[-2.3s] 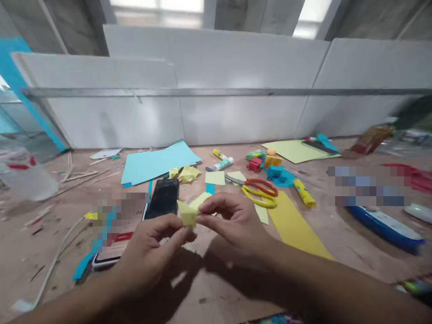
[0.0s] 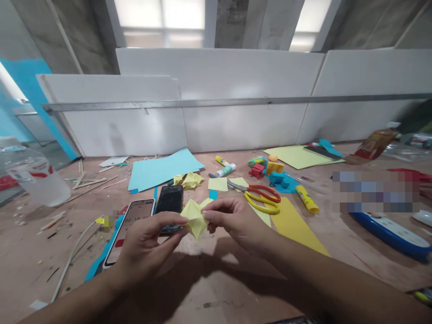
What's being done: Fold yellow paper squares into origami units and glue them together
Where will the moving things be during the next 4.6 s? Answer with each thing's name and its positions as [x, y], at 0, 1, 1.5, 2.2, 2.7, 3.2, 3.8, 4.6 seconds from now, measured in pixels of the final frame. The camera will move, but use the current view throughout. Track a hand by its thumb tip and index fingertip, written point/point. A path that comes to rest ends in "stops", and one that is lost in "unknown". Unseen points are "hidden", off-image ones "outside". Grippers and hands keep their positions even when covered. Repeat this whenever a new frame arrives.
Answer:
folded yellow origami unit: [195, 218] [194, 215] [197, 227] [192, 219] [190, 237] [196, 220] [193, 260] [194, 227]
left hand: [183, 231]/[187, 224] [186, 221]/[180, 216] [195, 232]/[195, 222] [194, 231]/[193, 228] [188, 224]/[190, 221] [189, 231]/[187, 233] [186, 247]/[181, 261] [191, 235]/[191, 235]
right hand: [202, 214]/[203, 216] [202, 215]/[205, 212] [194, 222]/[194, 227] [199, 223]/[201, 224] [199, 242]/[192, 238] [192, 235]/[202, 232] [201, 272]/[191, 253] [197, 237]/[200, 233]

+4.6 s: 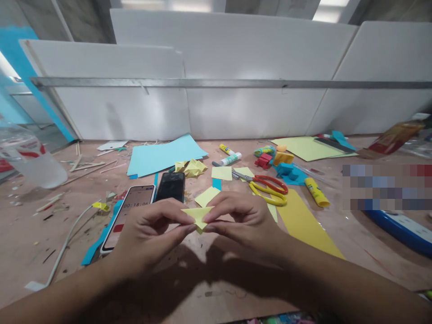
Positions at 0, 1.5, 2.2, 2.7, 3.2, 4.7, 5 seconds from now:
folded yellow origami unit: [198, 217] [198, 215] [199, 218] [203, 212] [186, 170] [171, 162] [171, 162]
left hand: [194, 224]/[195, 225] [202, 217]/[190, 222] [199, 212]/[194, 194] [206, 214]/[204, 204] [194, 169]/[196, 164] unknown
right hand: [202, 228]/[205, 224] [195, 215]/[213, 213] [198, 214]/[206, 196] [201, 206]/[201, 188] [190, 168]/[190, 165] [208, 187]/[209, 180] [211, 202]/[211, 192]

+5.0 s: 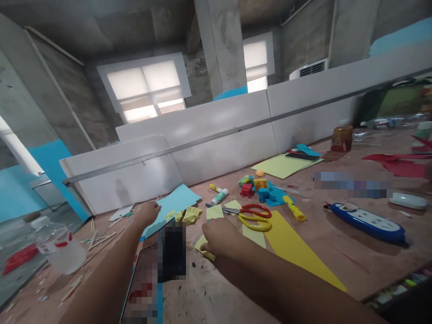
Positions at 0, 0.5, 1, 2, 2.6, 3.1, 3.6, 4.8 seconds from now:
yellow paper square: [205, 248] [204, 244] [204, 249] [167, 246] [171, 249] [172, 249] [172, 249] [171, 253]
left hand: [166, 210]/[164, 206] [178, 252]/[178, 243] [169, 255]/[170, 243] [162, 259]/[162, 267] [166, 256]/[154, 258] [167, 256]/[156, 240] [167, 255]/[158, 241] [179, 259]/[173, 238]
right hand: [206, 246]/[206, 236] [211, 253]/[211, 242] [194, 235]/[194, 229] [163, 251]/[175, 246] [166, 245]/[175, 226] [167, 244]/[175, 228] [168, 244]/[175, 229] [164, 248]/[175, 254]

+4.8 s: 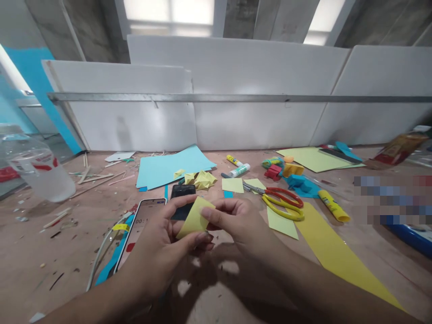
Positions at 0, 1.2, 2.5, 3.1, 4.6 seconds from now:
yellow paper square: [196, 219] [196, 221] [198, 211] [203, 203] [187, 227]
left hand: [211, 230]/[192, 200] [214, 233]/[205, 219] [199, 221]/[192, 198] [188, 226]/[194, 202] [189, 213]/[188, 207]
right hand: [195, 211]/[202, 221] [190, 221]/[201, 235] [207, 202]/[202, 210] [205, 205]/[203, 194] [200, 232]/[199, 233]

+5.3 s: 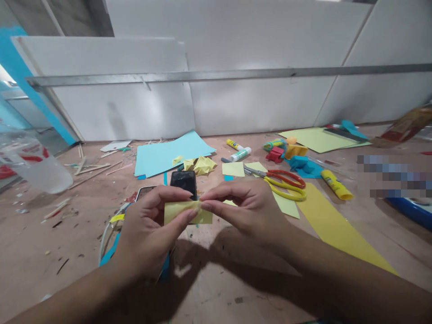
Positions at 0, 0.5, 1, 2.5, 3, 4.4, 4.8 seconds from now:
yellow paper square: [188, 213] [188, 211] [200, 217] [199, 230] [199, 231] [197, 214] [198, 218]
left hand: [198, 207]/[188, 201] [196, 203]/[189, 199] [200, 202]/[201, 210] [201, 218]/[202, 232] [199, 216]/[205, 230] [206, 208]/[206, 215] [203, 206]/[206, 217]
right hand: [199, 205]/[199, 203] [197, 210]/[201, 204] [207, 184]/[205, 190] [203, 222]/[204, 218] [202, 217]/[202, 216] [197, 209]/[197, 199] [196, 207]/[200, 203]

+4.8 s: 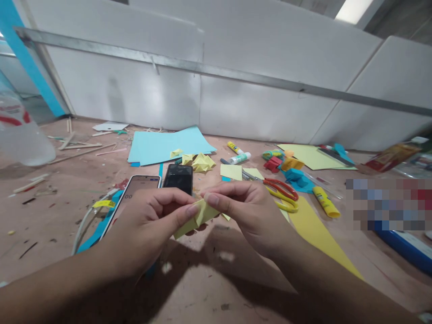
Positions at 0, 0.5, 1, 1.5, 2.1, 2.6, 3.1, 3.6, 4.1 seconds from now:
yellow paper square: [197, 216] [199, 214] [199, 222] [202, 211] [192, 199] [192, 201] [193, 194] [194, 196] [196, 201]
left hand: [205, 204]/[205, 216] [204, 210]/[202, 222] [196, 200]/[187, 217] [189, 202]/[180, 223] [192, 200]/[192, 217] [194, 203]/[198, 224] [195, 201]/[201, 223] [198, 202]/[201, 225] [198, 206]/[199, 233]
right hand: [198, 204]/[201, 200] [191, 202]/[199, 206] [190, 215]/[202, 224] [202, 201]/[205, 190] [205, 192]/[218, 191] [209, 194]/[222, 195] [209, 195]/[216, 180] [209, 191]/[214, 173] [207, 193]/[216, 191]

